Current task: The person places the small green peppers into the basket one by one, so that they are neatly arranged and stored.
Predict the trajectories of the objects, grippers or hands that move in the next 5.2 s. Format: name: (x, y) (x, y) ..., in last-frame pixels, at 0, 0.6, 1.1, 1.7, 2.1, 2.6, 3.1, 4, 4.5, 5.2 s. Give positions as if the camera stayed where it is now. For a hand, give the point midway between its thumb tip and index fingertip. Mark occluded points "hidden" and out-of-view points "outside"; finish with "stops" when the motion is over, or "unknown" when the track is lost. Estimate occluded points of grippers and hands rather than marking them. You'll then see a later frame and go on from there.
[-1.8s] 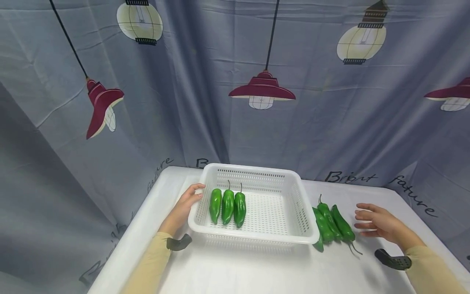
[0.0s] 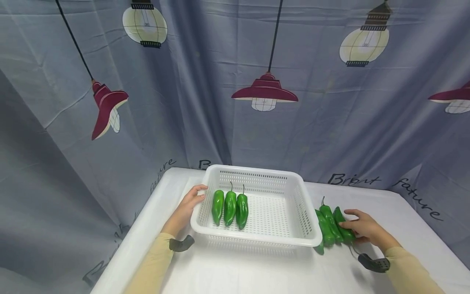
small green pepper: (344, 225) (345, 225) (345, 217) (335, 203) (325, 194) (292, 191) (270, 197) (256, 204) (253, 208) (251, 209)
right hand: (348, 219) (350, 218) (350, 209) (339, 195) (326, 185) (294, 182) (271, 190) (256, 200) stops

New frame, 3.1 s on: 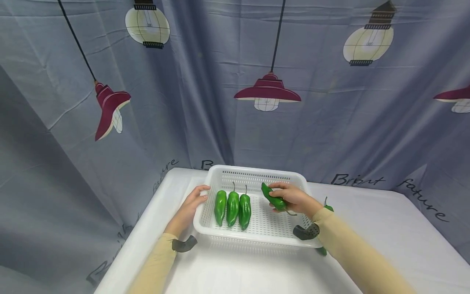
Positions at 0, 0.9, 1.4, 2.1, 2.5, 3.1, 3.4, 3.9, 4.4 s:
small green pepper: (273, 198) (259, 205) (255, 209) stops
right hand: (273, 190) (259, 200) (260, 202) (262, 202) (273, 188) (330, 184) (354, 196) (363, 208) (355, 215)

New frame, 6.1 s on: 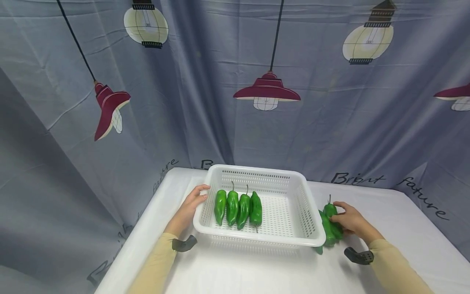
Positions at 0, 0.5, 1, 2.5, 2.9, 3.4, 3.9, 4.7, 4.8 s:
small green pepper: (333, 220) (335, 221) (343, 216) (293, 191) (278, 195) (271, 201) (269, 206) (265, 210) (265, 211)
right hand: (339, 212) (340, 212) (349, 206) (297, 181) (282, 185) (275, 191) (272, 198) (269, 202) (269, 202)

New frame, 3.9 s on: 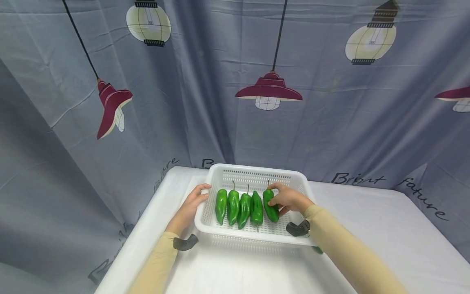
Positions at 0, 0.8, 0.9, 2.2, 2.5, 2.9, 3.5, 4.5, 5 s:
right hand: (273, 198) (270, 202) (270, 202) (309, 180) (333, 188) (346, 200) (341, 213) (327, 217) (328, 217)

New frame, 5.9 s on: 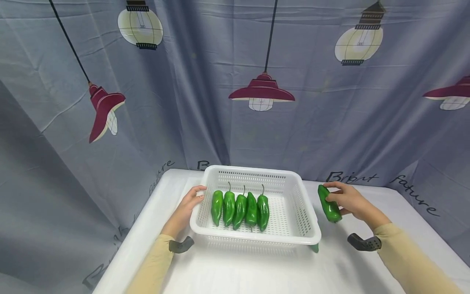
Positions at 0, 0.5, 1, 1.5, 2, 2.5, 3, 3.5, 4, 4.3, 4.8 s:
small green pepper: (329, 204) (313, 191) (289, 192) (278, 200) (277, 205) (275, 206) (276, 207) (275, 208) (274, 209) stops
right hand: (331, 192) (315, 178) (291, 181) (280, 189) (278, 196) (278, 198) (278, 199) (277, 199) (276, 201) (276, 201) (288, 183)

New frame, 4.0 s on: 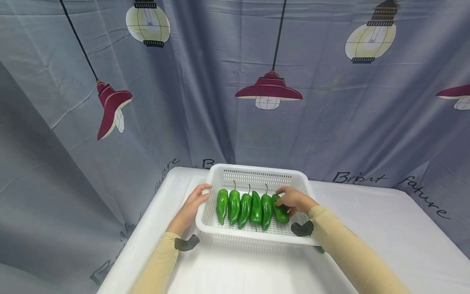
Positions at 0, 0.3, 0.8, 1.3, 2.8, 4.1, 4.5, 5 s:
small green pepper: (321, 249) (321, 249) (321, 249) (321, 249) (321, 249) hidden (323, 246) (329, 212)
right hand: (281, 200) (282, 201) (294, 183) (330, 191) (321, 215) unknown

